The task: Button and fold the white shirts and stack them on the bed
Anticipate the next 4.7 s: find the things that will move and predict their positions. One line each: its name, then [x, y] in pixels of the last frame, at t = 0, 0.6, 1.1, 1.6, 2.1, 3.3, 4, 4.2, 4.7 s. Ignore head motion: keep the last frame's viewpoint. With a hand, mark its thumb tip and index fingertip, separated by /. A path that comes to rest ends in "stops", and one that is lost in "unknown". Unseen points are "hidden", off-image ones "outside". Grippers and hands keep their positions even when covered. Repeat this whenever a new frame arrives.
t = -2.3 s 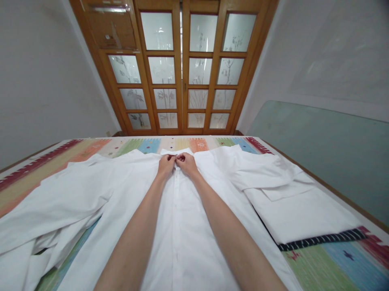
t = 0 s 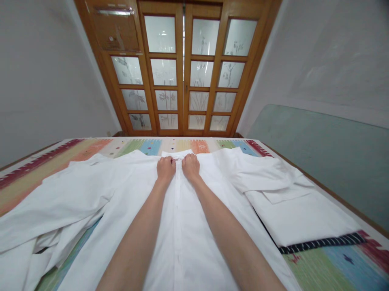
white button-up shirt: [177, 213] [178, 215] [178, 214] [177, 221] stops
left hand: [173, 161]/[173, 162] [167, 161]/[168, 160] [173, 163]/[166, 160] [171, 170]/[166, 162] [173, 180]/[173, 171] [176, 178]/[176, 179] stops
right hand: [185, 159]/[184, 159] [183, 161]/[180, 162] [181, 163]/[185, 159] [181, 172]/[184, 163] [181, 181]/[181, 171] [180, 173]/[181, 177] [182, 177]/[178, 177] stops

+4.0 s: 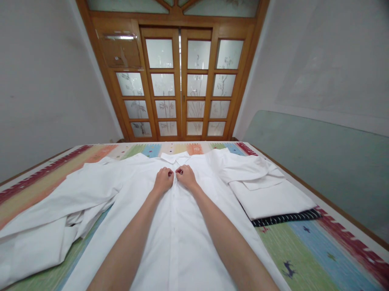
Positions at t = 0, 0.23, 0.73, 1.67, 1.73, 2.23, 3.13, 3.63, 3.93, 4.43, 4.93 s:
left hand: [172, 174]/[173, 176] [172, 175]/[174, 176] [171, 175]/[174, 175] [173, 174]/[174, 176] [173, 173]/[174, 176] [173, 173]/[174, 176] [173, 173]/[174, 175] [172, 173]/[173, 176] [170, 174]/[169, 175] [164, 178]/[165, 175] [168, 187]/[166, 178]
right hand: [178, 174]/[175, 174] [177, 174]/[174, 175] [178, 175]/[174, 174] [176, 175]/[174, 175] [176, 175]/[174, 175] [176, 176]/[174, 175] [175, 176]/[175, 175] [177, 174]/[176, 175] [177, 173]/[177, 174] [176, 174]/[176, 171] [174, 183]/[173, 174]

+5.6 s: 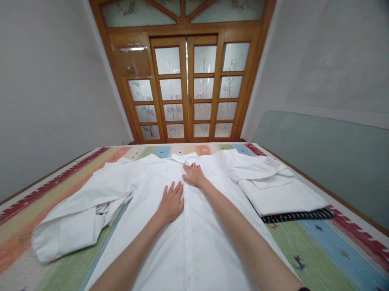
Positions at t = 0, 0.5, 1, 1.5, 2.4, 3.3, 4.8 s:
left hand: [181, 199]/[183, 186] [182, 199]/[184, 186] [183, 199]/[184, 187] [184, 195]/[184, 192] [186, 195]/[186, 196] [187, 195]/[186, 195] [187, 195]/[186, 198]
right hand: [183, 175]/[182, 168] [181, 177]/[183, 168] [186, 194]/[183, 184] [184, 192]/[189, 194] [190, 191]/[191, 195] [190, 191]/[189, 197] [188, 196]/[186, 195]

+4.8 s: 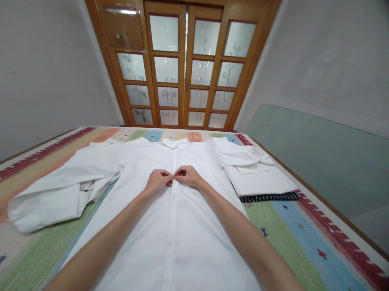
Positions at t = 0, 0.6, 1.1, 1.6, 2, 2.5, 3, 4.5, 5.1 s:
white button-up shirt: [174, 199] [173, 198] [173, 199] [173, 199] [173, 200] [173, 200] [173, 201] [173, 205] [172, 208]
left hand: [175, 177]/[173, 180] [173, 177]/[172, 180] [172, 176]/[172, 178] [171, 175]/[172, 178] [171, 176]/[171, 178] [170, 177]/[173, 175] [171, 177]/[172, 178] [167, 184]/[172, 182] [169, 201]/[173, 189]
right hand: [175, 178]/[174, 178] [175, 178]/[174, 177] [175, 176]/[175, 178] [175, 176]/[176, 178] [175, 177]/[177, 178] [176, 177]/[175, 177] [175, 177]/[175, 178] [173, 181]/[171, 180] [179, 222]/[173, 201]

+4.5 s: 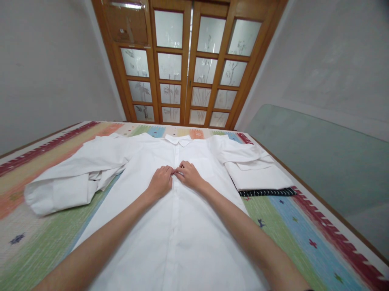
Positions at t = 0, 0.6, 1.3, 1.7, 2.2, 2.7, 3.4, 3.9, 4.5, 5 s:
left hand: [170, 177]/[175, 176] [172, 192]/[175, 182] [174, 198]/[177, 198] [171, 198]/[174, 196] [177, 196]/[175, 199] [177, 194]/[173, 200] [177, 194]/[175, 198] [174, 194]/[175, 195] [174, 193]/[173, 198] [174, 192]/[173, 197]
right hand: [175, 174]/[174, 174] [181, 212]/[176, 192] [179, 223]/[178, 224] [174, 193]/[178, 195] [180, 194]/[179, 197] [180, 195]/[179, 197] [178, 196]/[178, 196] [176, 196]/[177, 197] [177, 198]/[177, 197] [177, 195]/[178, 197]

